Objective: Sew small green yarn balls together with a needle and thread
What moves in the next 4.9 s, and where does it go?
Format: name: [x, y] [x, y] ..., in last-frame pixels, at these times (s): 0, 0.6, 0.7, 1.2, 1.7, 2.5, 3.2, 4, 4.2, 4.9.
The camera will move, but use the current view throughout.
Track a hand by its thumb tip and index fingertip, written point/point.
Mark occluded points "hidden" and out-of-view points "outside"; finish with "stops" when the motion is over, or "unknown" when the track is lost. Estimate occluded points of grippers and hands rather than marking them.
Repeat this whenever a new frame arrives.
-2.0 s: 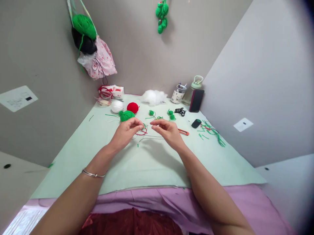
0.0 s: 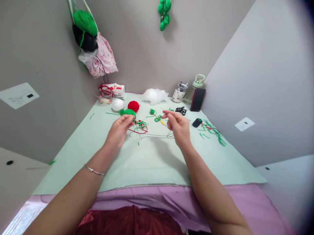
needle with dark thread: [151, 135] [146, 132] [146, 126] [149, 114] [154, 135] [158, 139] [149, 141] [150, 137] [151, 138] [153, 135]
left hand: [134, 116]/[132, 118] [77, 108]/[76, 106] [74, 108]/[74, 107] [74, 110]/[71, 107] [111, 108]/[110, 109] [150, 127]/[148, 134] [147, 127]/[148, 127] [149, 132]/[144, 133] [148, 129]/[143, 130] [148, 126]/[147, 131]
right hand: [170, 114]/[165, 114] [221, 111]/[224, 117] [222, 111]/[227, 119] [233, 113]/[237, 125] [203, 121]/[201, 119] [153, 127]/[153, 131] [146, 132]/[144, 136] [150, 131]/[149, 136] [150, 130]/[149, 135] [154, 126]/[154, 130]

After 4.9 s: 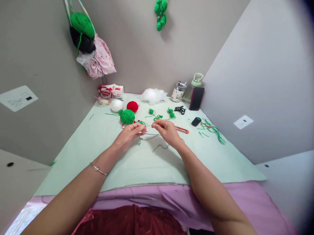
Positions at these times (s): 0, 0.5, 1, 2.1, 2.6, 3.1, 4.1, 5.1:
small green yarn ball: [172, 116] [172, 116] [172, 116] [172, 116] [172, 116] [172, 116] [152, 120] [142, 123]
needle with dark thread: [151, 134] [149, 139] [148, 139] [150, 134] [144, 133] [161, 122] [148, 134] [146, 133]
left hand: [146, 126]/[145, 131] [147, 131]/[147, 133] [147, 133]/[140, 133] [122, 115]/[118, 112] [81, 108]/[79, 105] [88, 113]/[85, 114] [150, 119]/[148, 119] [140, 117]/[141, 118]
right hand: [152, 125]/[152, 130] [148, 130]/[147, 135] [147, 131]/[146, 136] [157, 147]/[156, 151] [189, 116]/[189, 117] unknown

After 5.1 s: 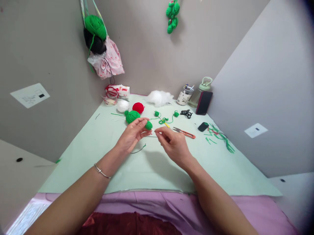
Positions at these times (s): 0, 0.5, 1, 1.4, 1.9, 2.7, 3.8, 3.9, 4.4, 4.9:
small green yarn ball: [149, 125] [152, 127] [151, 127] [152, 125] [155, 130] [155, 130] [157, 128] [157, 127] [155, 130] [156, 130]
needle with dark thread: [153, 136] [155, 137] [154, 137] [155, 136] [156, 138] [164, 144] [154, 137] [154, 137] [164, 144] [163, 144]
left hand: [148, 120]/[148, 121] [152, 123]/[152, 121] [148, 122]/[145, 124] [151, 127]/[149, 121] [157, 133]/[151, 124] [158, 134]/[155, 124] [145, 118]/[139, 121] [153, 126]/[147, 121] [159, 134]/[157, 128] [159, 135]/[160, 128]

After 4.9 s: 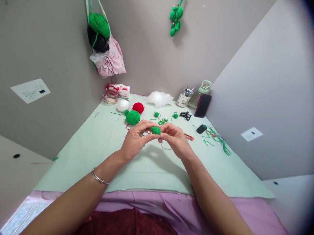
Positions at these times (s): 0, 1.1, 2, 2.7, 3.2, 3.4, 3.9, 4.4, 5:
small green yarn ball: [156, 131] [155, 139] [145, 134] [142, 131] [145, 135] [148, 135] [147, 135] [148, 135] [147, 133]
needle with dark thread: [162, 144] [159, 153] [150, 140] [178, 125] [161, 134] [158, 136] [154, 139] [158, 144] [148, 139]
left hand: [159, 135]/[160, 129] [157, 144]/[157, 142] [147, 129]/[149, 135] [144, 127]/[145, 133] [148, 132]/[150, 132] [149, 138]/[152, 132] [150, 135]/[149, 134] [151, 138]/[148, 135] [150, 138]/[146, 131]
right hand: [159, 135]/[161, 134] [160, 134]/[161, 136] [156, 127]/[152, 132] [216, 116]/[217, 124] [176, 120]/[170, 123] [161, 125]/[155, 128] [154, 130]/[148, 132] [155, 135]/[153, 141] [148, 142]/[146, 149]

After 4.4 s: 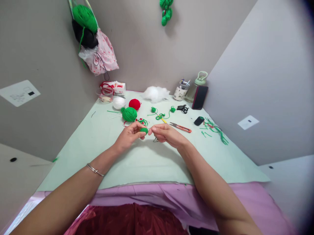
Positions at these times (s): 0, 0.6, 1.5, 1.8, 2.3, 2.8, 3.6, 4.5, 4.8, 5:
small green yarn ball: [144, 131] [143, 128] [139, 123] [140, 123] [142, 125] [143, 125] [144, 127] [139, 128] [140, 127] [139, 125]
needle with dark thread: [155, 138] [145, 134] [149, 143] [149, 139] [149, 139] [148, 140] [150, 140] [185, 121] [156, 136] [146, 141]
left hand: [147, 133]/[145, 130] [147, 133]/[142, 127] [143, 127]/[139, 120] [144, 127]/[141, 120] [145, 129]/[143, 121] [144, 127]/[141, 125] [145, 132]/[145, 125] [140, 132]/[143, 126] [141, 132]/[145, 124] [140, 130]/[143, 122]
right hand: [151, 129]/[150, 136] [145, 137]/[143, 144] [149, 129]/[149, 131] [146, 131]/[147, 133] [145, 131]/[147, 134] [144, 131]/[147, 134] [148, 128]/[150, 129] [238, 102]/[238, 111] [160, 117]/[156, 120] [152, 133]/[151, 140]

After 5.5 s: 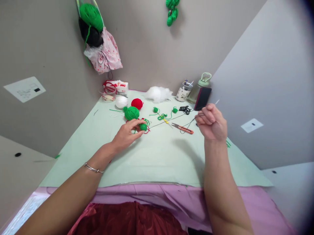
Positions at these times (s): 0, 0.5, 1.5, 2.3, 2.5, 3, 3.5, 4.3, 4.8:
small green yarn ball: [143, 127] [141, 126] [144, 127] [143, 123] [143, 124] [144, 125] [145, 126] [146, 128] [149, 133]
needle with dark thread: [179, 117] [147, 134] [150, 138] [152, 139] [150, 140] [149, 140] [149, 139] [148, 142] [158, 130]
left hand: [144, 132]/[147, 124] [143, 131]/[145, 124] [142, 130]/[147, 126] [144, 128]/[142, 121] [145, 129]/[143, 122] [145, 129]/[144, 123] [146, 130]/[143, 124] [147, 132]/[148, 127] [146, 136]/[151, 133]
right hand: [208, 105]/[204, 113] [148, 131]/[144, 137] [150, 131]/[146, 138] [158, 125]/[152, 128] [154, 127]/[153, 131] [152, 131]/[150, 134] [149, 130]/[149, 134] [150, 130]/[154, 130] [177, 109]/[175, 116]

